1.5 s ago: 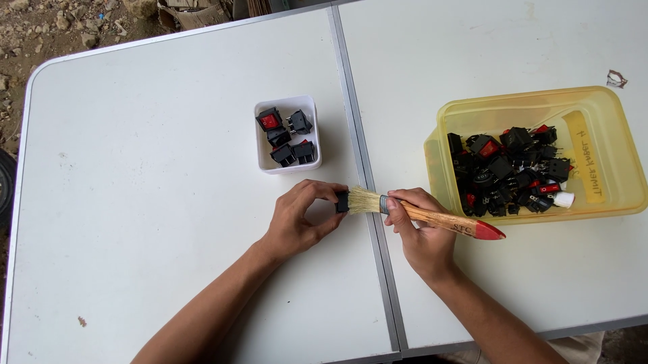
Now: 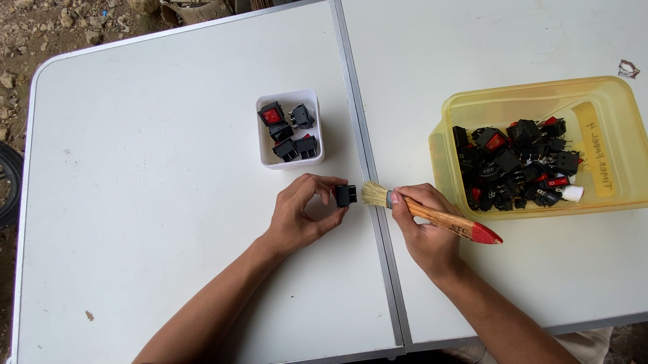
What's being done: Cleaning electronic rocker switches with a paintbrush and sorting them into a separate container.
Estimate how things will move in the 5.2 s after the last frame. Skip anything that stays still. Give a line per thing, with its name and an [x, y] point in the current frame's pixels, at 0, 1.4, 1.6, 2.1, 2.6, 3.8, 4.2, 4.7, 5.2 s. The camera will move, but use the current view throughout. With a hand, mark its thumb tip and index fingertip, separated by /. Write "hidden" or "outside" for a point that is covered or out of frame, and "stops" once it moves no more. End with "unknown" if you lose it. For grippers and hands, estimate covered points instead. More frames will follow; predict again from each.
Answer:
wooden paintbrush with red tip: [430, 214] [433, 219] [427, 226] [434, 234] [428, 234] [414, 235] [414, 239] [405, 240] [410, 232]
black rocker switch with red button: [345, 195] [346, 195] [344, 200] [344, 195] [345, 196] [340, 193] [337, 185] [332, 196] [335, 191]
left hand: [344, 212]/[330, 203] [344, 210]/[330, 205] [345, 214]/[333, 210] [342, 210]/[333, 201] [342, 209]/[337, 205] [341, 210]/[332, 198] [329, 192]/[334, 175] [322, 184]/[340, 183] [336, 195]/[343, 184]
right hand: [395, 194]/[394, 192] [396, 197]/[396, 197] [387, 204]/[388, 203] [394, 210]/[396, 207] [391, 210]/[393, 208] [383, 214]/[385, 211] [381, 220]/[383, 214] [372, 222]/[370, 214] [377, 215]/[378, 210]

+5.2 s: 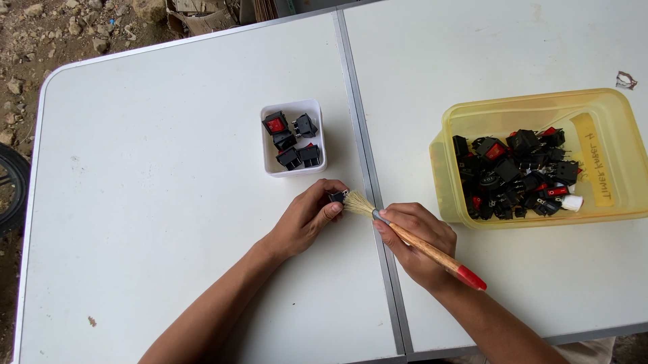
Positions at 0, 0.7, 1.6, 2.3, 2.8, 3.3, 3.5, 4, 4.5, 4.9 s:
wooden paintbrush with red tip: [412, 240] [420, 241] [405, 238] [418, 238] [418, 237] [415, 236] [415, 236] [416, 240] [405, 249] [424, 246]
left hand: [339, 202]/[346, 191] [346, 213]/[354, 186] [343, 210]/[342, 178] [343, 211]/[346, 183] [345, 209]/[336, 182] [345, 208]/[344, 184] [346, 213]/[346, 189] [345, 213]/[346, 191] [345, 215]/[353, 183] [350, 214]/[348, 184]
right hand: [380, 222]/[381, 218] [385, 222]/[383, 227] [377, 221]/[377, 221] [385, 220]/[384, 216] [384, 219]/[382, 216] [381, 218]/[380, 214] [382, 219]/[381, 215] [383, 222]/[382, 218] [373, 231]/[371, 228] [389, 225]/[388, 221]

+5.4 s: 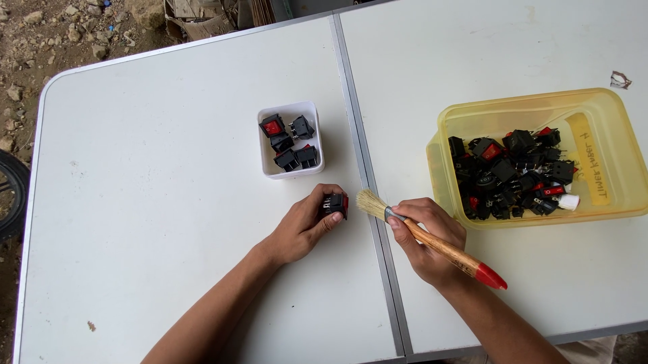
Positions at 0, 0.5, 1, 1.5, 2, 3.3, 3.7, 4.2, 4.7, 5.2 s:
wooden paintbrush with red tip: [428, 239] [427, 250] [420, 249] [413, 250] [414, 248] [413, 246] [421, 245] [410, 250] [409, 248] [405, 249]
left hand: [341, 214]/[344, 196] [343, 214]/[342, 190] [336, 214]/[337, 190] [341, 215]/[338, 185] [342, 213]/[340, 182] [328, 199]/[344, 179] [329, 203]/[346, 186] [343, 218]/[351, 193] [343, 216]/[346, 185] [342, 219]/[345, 189]
right hand: [393, 217]/[394, 212] [392, 225]/[392, 222] [388, 223]/[383, 218] [379, 227]/[373, 223] [383, 227]/[379, 219] [380, 228]/[376, 222] [392, 221]/[388, 215] [381, 227]/[378, 217] [380, 228]/[375, 217] [375, 228]/[372, 220]

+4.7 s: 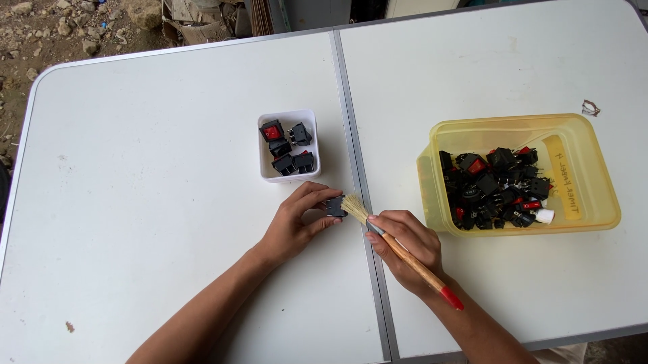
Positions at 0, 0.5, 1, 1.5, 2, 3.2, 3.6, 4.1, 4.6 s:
wooden paintbrush with red tip: [401, 252] [397, 252] [398, 256] [402, 251] [410, 249] [408, 257] [404, 254] [401, 254] [433, 267]
black rocker switch with red button: [336, 207] [337, 209] [339, 213] [339, 215] [339, 210] [334, 201] [295, 136] [296, 130] [296, 130]
left hand: [337, 220]/[342, 190] [336, 223]/[341, 194] [339, 228]/[346, 198] [337, 227]/[344, 200] [336, 229]/[341, 191] [337, 216]/[333, 192] [297, 154]/[287, 117] [273, 142]/[279, 123] [400, 145]/[410, 139]
right hand: [374, 232]/[370, 221] [369, 232]/[367, 224] [370, 235]/[369, 226] [373, 234]/[370, 226] [380, 228]/[380, 216] [373, 244]/[368, 248] [369, 238]/[363, 246] [369, 239]/[363, 245] [398, 247]/[389, 250]

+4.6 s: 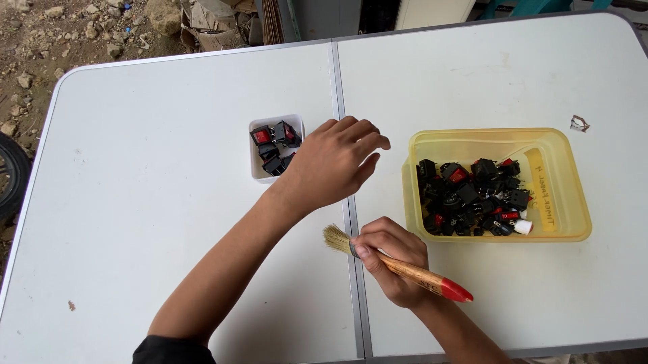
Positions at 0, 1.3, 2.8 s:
wooden paintbrush with red tip: [396, 266] [631, 199] [369, 236]
left hand: [373, 152]/[383, 146] [471, 165]/[477, 189] [297, 213]/[297, 194]
right hand: [364, 245]/[357, 248] [634, 165]/[602, 201] [349, 227]/[343, 211]

